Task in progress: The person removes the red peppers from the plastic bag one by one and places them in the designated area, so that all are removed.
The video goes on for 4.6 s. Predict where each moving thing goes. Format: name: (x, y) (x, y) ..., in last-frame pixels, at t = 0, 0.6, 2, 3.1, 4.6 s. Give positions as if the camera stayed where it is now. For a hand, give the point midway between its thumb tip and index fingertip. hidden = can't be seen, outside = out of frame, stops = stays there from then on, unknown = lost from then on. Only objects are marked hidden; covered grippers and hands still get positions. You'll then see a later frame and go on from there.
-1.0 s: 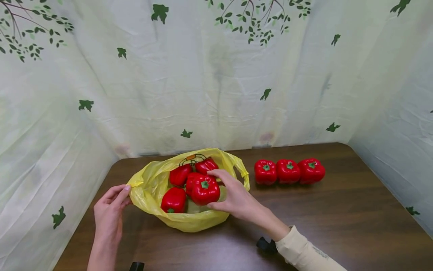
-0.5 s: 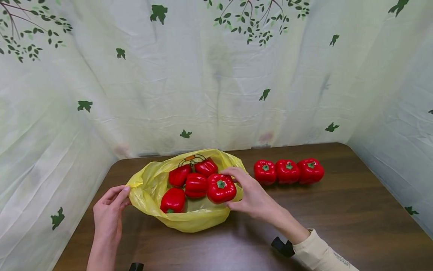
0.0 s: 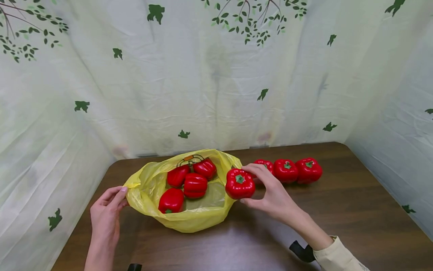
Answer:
red bell pepper: (240, 184) (266, 184) (330, 173) (338, 170) (331, 169)
right hand: (234, 185) (261, 186) (325, 176) (331, 170) (328, 166)

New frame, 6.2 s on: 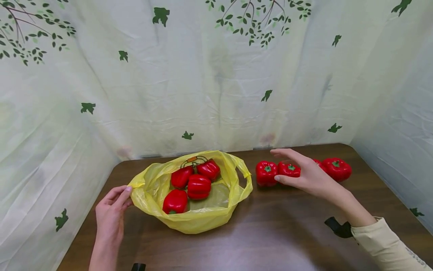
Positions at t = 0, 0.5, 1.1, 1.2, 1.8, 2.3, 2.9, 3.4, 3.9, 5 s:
red bell pepper: (199, 187) (199, 187) (199, 187) (199, 187) (198, 187) (196, 190) (200, 193) (202, 190) (203, 186) (241, 194)
right hand: (267, 166) (240, 170) (208, 179) (205, 180) (189, 182) (187, 187) (192, 188) (197, 188) (200, 186) (240, 194)

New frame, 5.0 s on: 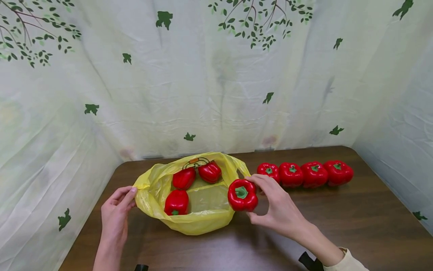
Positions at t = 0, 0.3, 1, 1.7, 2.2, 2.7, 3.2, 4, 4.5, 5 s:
red bell pepper: (242, 195) (257, 199) (273, 199) (272, 196) stops
right hand: (241, 196) (254, 199) (270, 200) (271, 197) (269, 194) (241, 188) (211, 181) (195, 168) stops

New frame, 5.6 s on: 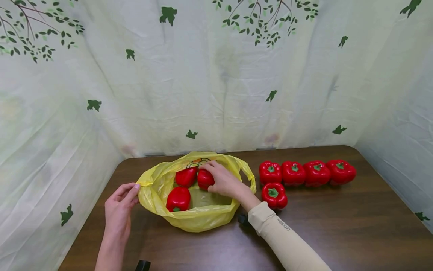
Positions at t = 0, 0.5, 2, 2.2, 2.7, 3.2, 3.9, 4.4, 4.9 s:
red bell pepper: (206, 178) (206, 182) (212, 187) (216, 187) (235, 183) (261, 186) (298, 190) (305, 195) (303, 197)
right hand: (197, 178) (196, 182) (205, 188) (209, 188) (228, 184) (255, 188) (292, 192) (300, 196) (297, 196)

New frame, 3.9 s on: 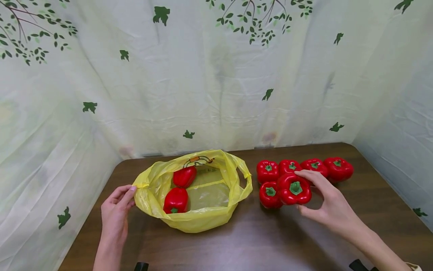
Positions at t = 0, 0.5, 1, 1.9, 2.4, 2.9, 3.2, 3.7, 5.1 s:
red bell pepper: (294, 189) (301, 194) (299, 196) (293, 191) stops
red bell pepper: (268, 171) (268, 171) (268, 171) (268, 171) (268, 171) (268, 171) (268, 171) (268, 171) (253, 167)
right hand: (288, 191) (297, 195) (295, 194) (295, 191) (295, 190) (281, 182) (266, 177) (251, 171) (248, 167)

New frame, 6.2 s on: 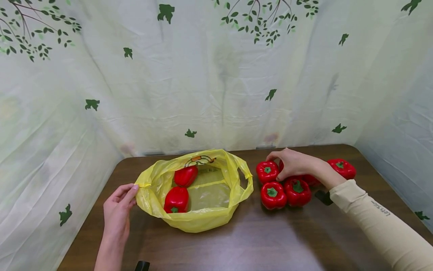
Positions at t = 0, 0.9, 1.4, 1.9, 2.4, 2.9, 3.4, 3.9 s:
right hand: (265, 171) (268, 170) (247, 161) (212, 177) (183, 195) (170, 202) (170, 203) (175, 200)

